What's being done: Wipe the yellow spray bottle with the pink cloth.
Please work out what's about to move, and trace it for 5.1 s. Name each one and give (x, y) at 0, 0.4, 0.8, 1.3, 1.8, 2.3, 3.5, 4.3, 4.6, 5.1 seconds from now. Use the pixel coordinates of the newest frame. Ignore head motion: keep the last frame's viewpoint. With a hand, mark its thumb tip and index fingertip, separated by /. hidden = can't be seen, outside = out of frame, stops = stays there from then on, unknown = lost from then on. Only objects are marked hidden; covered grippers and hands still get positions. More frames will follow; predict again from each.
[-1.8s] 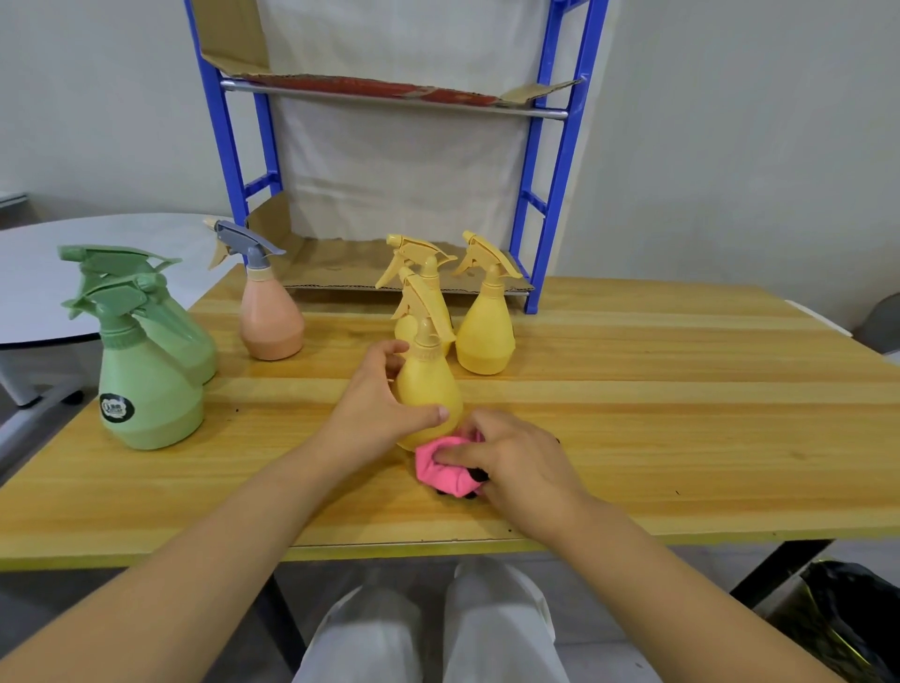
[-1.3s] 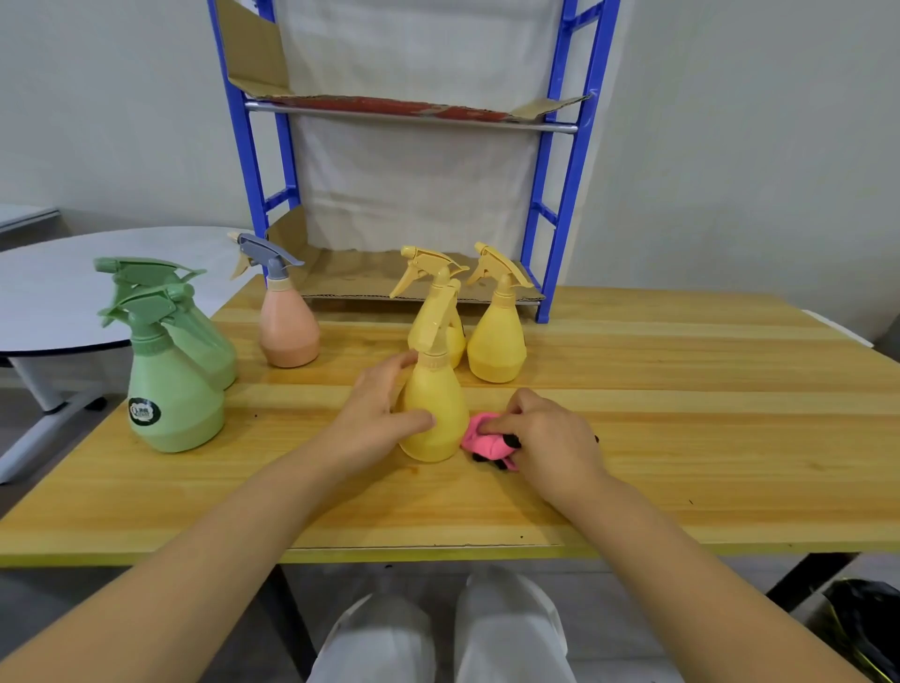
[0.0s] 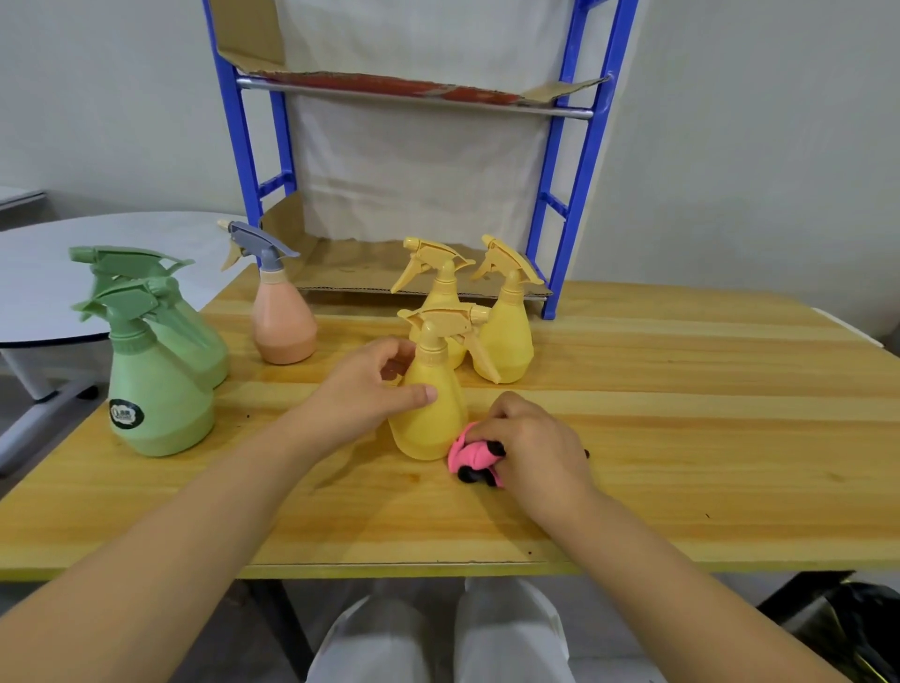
yellow spray bottle: (429, 397) (430, 399) (410, 345) (431, 365) (424, 368) (409, 373) (268, 346) (257, 340) stops
yellow spray bottle: (443, 299) (443, 299) (443, 299) (443, 299) (443, 299) (443, 299) (443, 299) (443, 317) (437, 328) (474, 410)
pink cloth with black trim: (475, 456) (484, 439) (531, 422) (493, 403) (490, 423) (468, 431) (480, 454) (527, 429) (529, 435) (516, 410)
left hand: (441, 394)/(429, 352) (437, 395)/(440, 352) (395, 301)/(388, 310) (427, 334)/(423, 351) (418, 332)/(416, 346) (409, 343)/(397, 359) (299, 420)/(321, 392) (428, 263)/(428, 226) (426, 255)/(434, 239) (470, 323)/(497, 297)
right hand: (490, 458)/(459, 435) (504, 439)/(473, 412) (526, 432)/(514, 392) (499, 395)/(494, 363) (471, 423)/(477, 403) (454, 427)/(452, 412) (494, 472)/(469, 436) (531, 448)/(521, 406) (534, 453)/(523, 411) (519, 421)/(514, 378)

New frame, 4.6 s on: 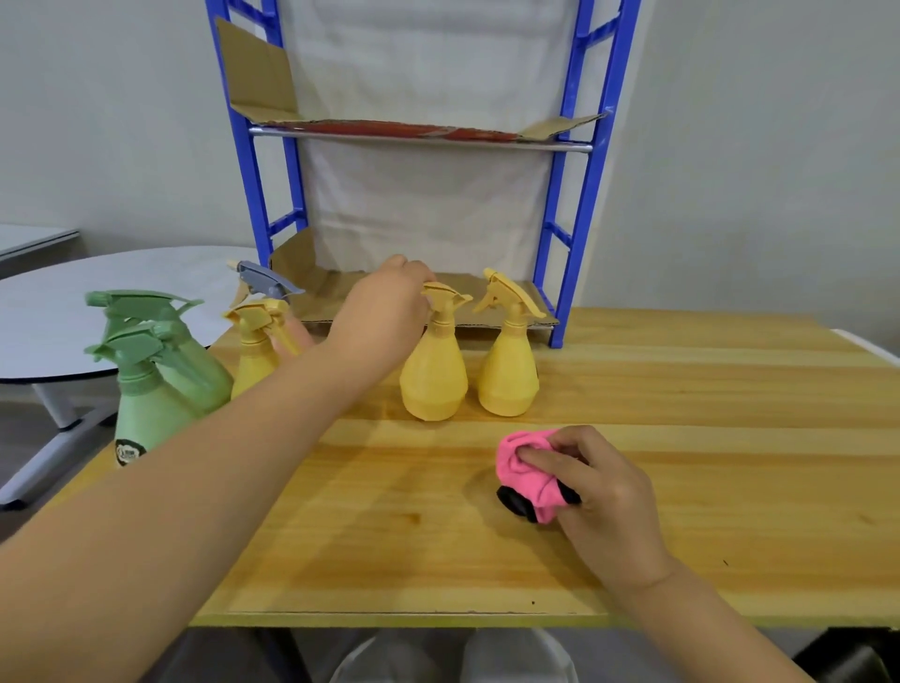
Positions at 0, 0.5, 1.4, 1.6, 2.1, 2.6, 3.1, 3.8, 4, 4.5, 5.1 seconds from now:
yellow spray bottle: (435, 366) (468, 450) (459, 437) (451, 438) (448, 429) (449, 421) (432, 426) (435, 431) (435, 431) (454, 441) (460, 445)
pink cloth with black trim: (532, 475) (514, 451) (493, 456) (488, 440) (491, 437) (479, 494) (459, 443) (465, 420) (462, 431) (499, 455) (498, 510)
left hand: (424, 292)/(433, 275) (465, 363)/(492, 335) (452, 349)/(489, 325) (445, 346)/(486, 326) (431, 331)/(479, 323) (460, 332)/(475, 319) (468, 351)/(481, 326) (409, 381)/(428, 407) (414, 378)/(431, 411) (469, 413)/(475, 397) (481, 407)/(472, 393)
right hand: (537, 493)/(524, 449) (518, 462)/(511, 417) (500, 489)/(478, 442) (476, 458)/(468, 426) (478, 458)/(474, 425) (486, 514)/(463, 496) (448, 467)/(442, 435) (452, 435)/(447, 412) (452, 452)/(443, 426) (486, 479)/(479, 461) (500, 525)/(478, 511)

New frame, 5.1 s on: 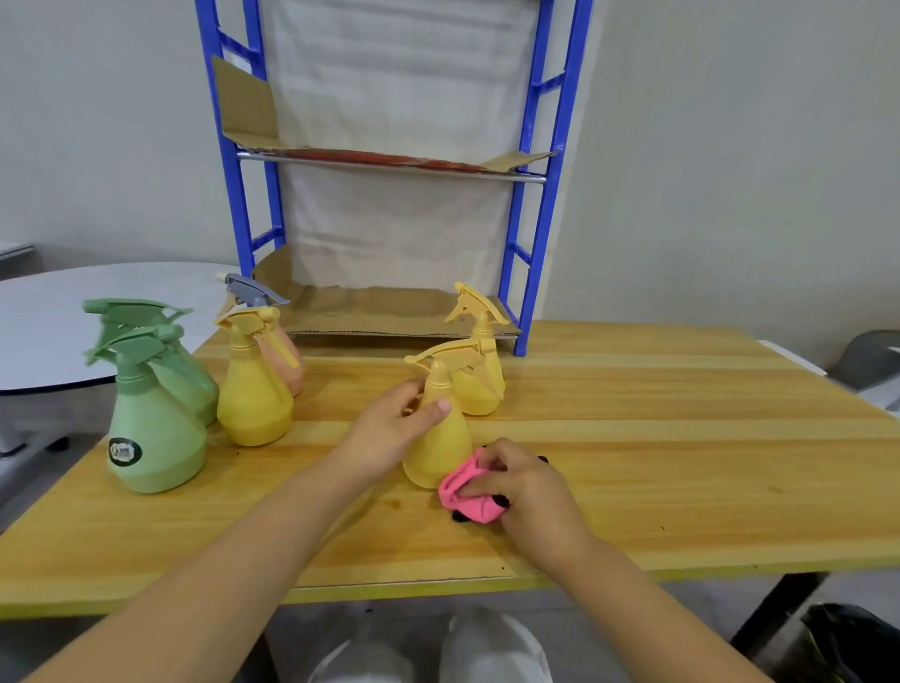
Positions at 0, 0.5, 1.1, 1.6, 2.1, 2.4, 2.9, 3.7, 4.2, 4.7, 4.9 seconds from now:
yellow spray bottle: (437, 432) (432, 431) (431, 432) (427, 432) (424, 417) (432, 414) (433, 411) (426, 435) (438, 429) stops
pink cloth with black trim: (471, 490) (494, 429) (469, 479) (470, 458) (485, 479) (466, 458) (482, 462) (464, 493) (436, 512) (466, 503) (464, 507)
left hand: (455, 398)/(446, 389) (430, 405)/(436, 389) (424, 405)/(440, 387) (423, 406)/(440, 384) (423, 384)/(411, 366) (426, 366)/(422, 373) (423, 364)/(417, 368) (421, 431)/(432, 391) (452, 431)/(438, 392) (435, 430)/(441, 379) (449, 433)/(449, 392)
right hand: (472, 503)/(453, 491) (474, 447)/(472, 422) (469, 497)/(454, 484) (468, 463)/(460, 460) (478, 493)/(470, 477) (454, 468)/(444, 437) (473, 471)/(465, 439) (486, 510)/(454, 489) (463, 520)/(439, 505) (491, 525)/(459, 498) (483, 517)/(458, 499)

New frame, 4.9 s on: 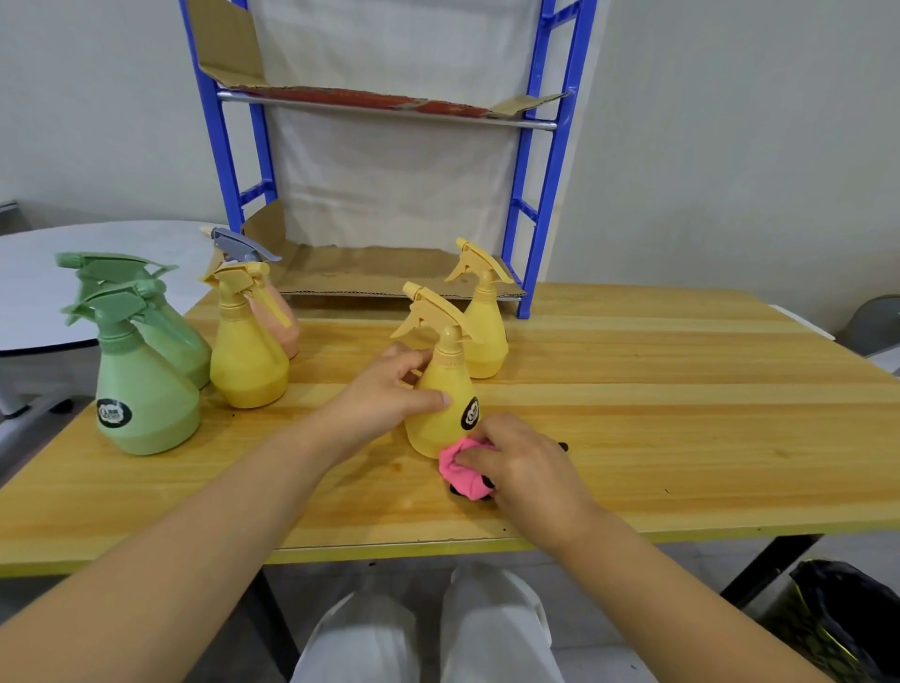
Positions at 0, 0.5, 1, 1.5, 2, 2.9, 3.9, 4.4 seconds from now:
yellow spray bottle: (444, 394) (437, 394) (437, 402) (436, 398) (452, 385) (440, 380) (347, 314) (342, 314)
pink cloth with black trim: (465, 470) (439, 482) (457, 478) (455, 484) (515, 419) (513, 401) (523, 414) (533, 412)
left hand: (451, 396)/(451, 354) (466, 403)/(428, 361) (459, 408)/(446, 369) (456, 394)/(434, 359) (445, 339)/(444, 366) (428, 337)/(434, 360) (362, 303)/(323, 285) (478, 326)/(453, 301)
right hand: (484, 480)/(459, 462) (464, 495)/(437, 477) (478, 472)/(453, 470) (465, 503)/(442, 464) (507, 421)/(511, 384) (493, 400)/(498, 382) (512, 429)/(508, 394) (522, 423)/(522, 391)

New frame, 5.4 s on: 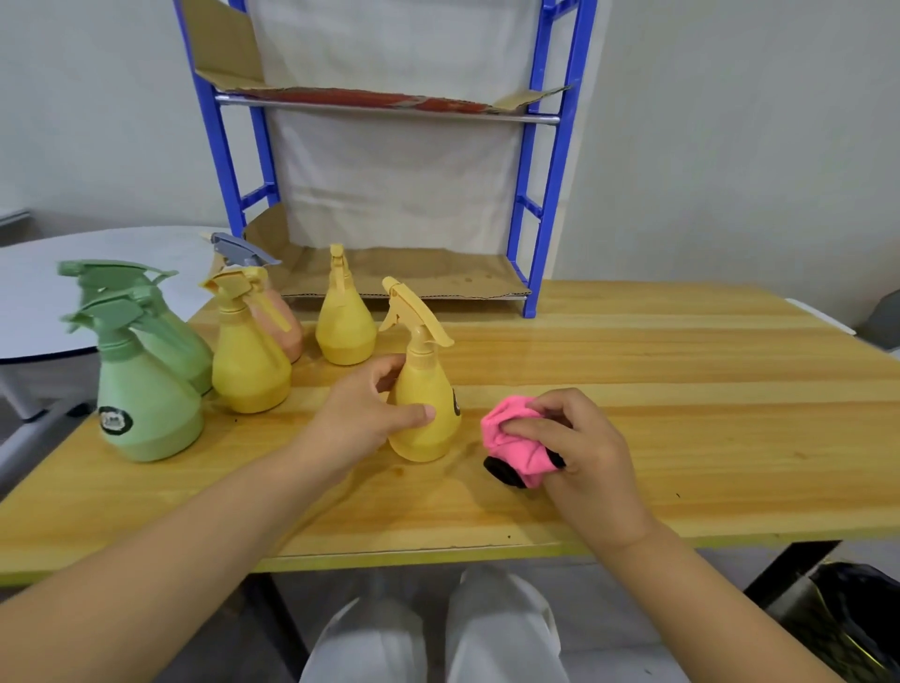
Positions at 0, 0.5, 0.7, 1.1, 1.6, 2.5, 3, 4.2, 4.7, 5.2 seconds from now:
yellow spray bottle: (423, 396) (415, 425) (404, 428) (413, 405) (404, 410) (396, 403) (401, 402) (405, 390) (399, 387) (394, 380)
pink cloth with black trim: (517, 442) (466, 419) (434, 423) (440, 479) (431, 413) (439, 430) (430, 477) (422, 437) (434, 434) (409, 462)
left hand: (435, 410)/(419, 357) (361, 402)/(376, 368) (389, 417)/(414, 391) (399, 409)/(400, 360) (396, 394)/(412, 367) (401, 318)/(427, 305) (407, 316)/(424, 306) (426, 316)/(416, 321) (389, 283)/(429, 260) (402, 304)/(433, 296)
right hand: (516, 443)/(502, 420) (465, 418)/(456, 382) (426, 425)/(418, 385) (451, 499)/(422, 476) (425, 426)/(406, 383) (447, 432)/(429, 391) (443, 496)/(409, 469) (434, 469)/(400, 418) (443, 460)/(413, 408) (436, 484)/(391, 459)

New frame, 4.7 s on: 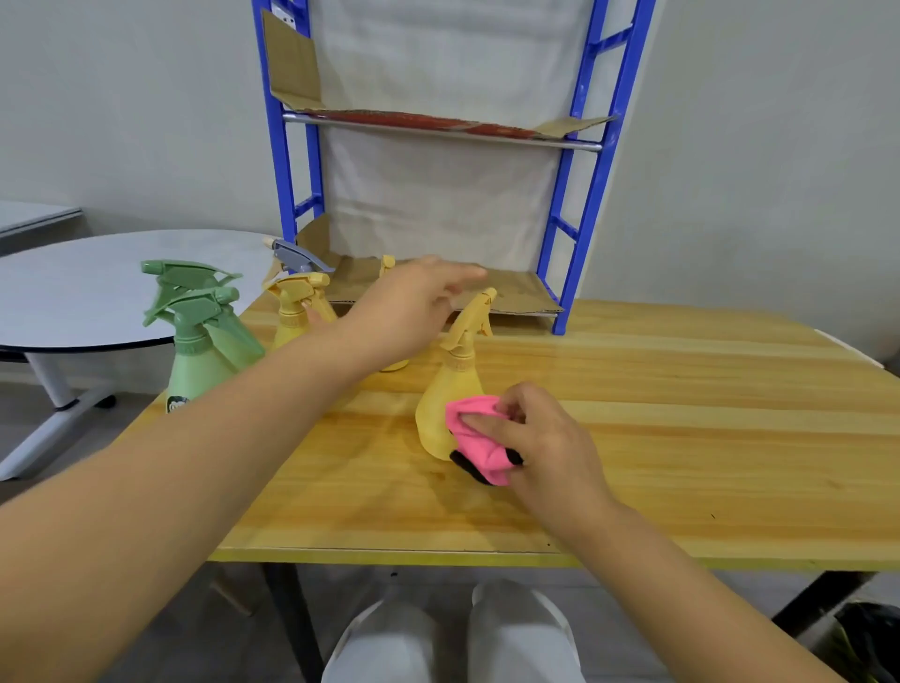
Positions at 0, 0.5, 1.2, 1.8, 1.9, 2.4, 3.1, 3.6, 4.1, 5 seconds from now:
yellow spray bottle: (453, 393) (447, 386) (464, 380) (474, 379) (480, 380) (504, 389) (526, 371) (533, 367) (521, 367) (537, 382)
pink cloth with black trim: (481, 439) (452, 466) (473, 456) (543, 453) (547, 449) (563, 425) (593, 409) (598, 420) (595, 389) (616, 418)
left hand: (447, 295)/(484, 275) (457, 315)/(486, 309) (479, 317)/(489, 269) (497, 395)/(466, 364) (501, 380)/(474, 365) (515, 373)/(505, 370) (532, 341)/(509, 355) (532, 330)/(521, 366) (528, 329)/(510, 361) (538, 339)/(530, 372)
right hand: (488, 465)/(464, 413) (477, 489)/(436, 462) (492, 491)/(457, 454) (547, 472)/(527, 428) (549, 458)/(535, 419) (556, 431)/(555, 386) (586, 409)/(608, 367) (593, 418)/(598, 387) (587, 378)/(587, 350) (609, 412)/(606, 386)

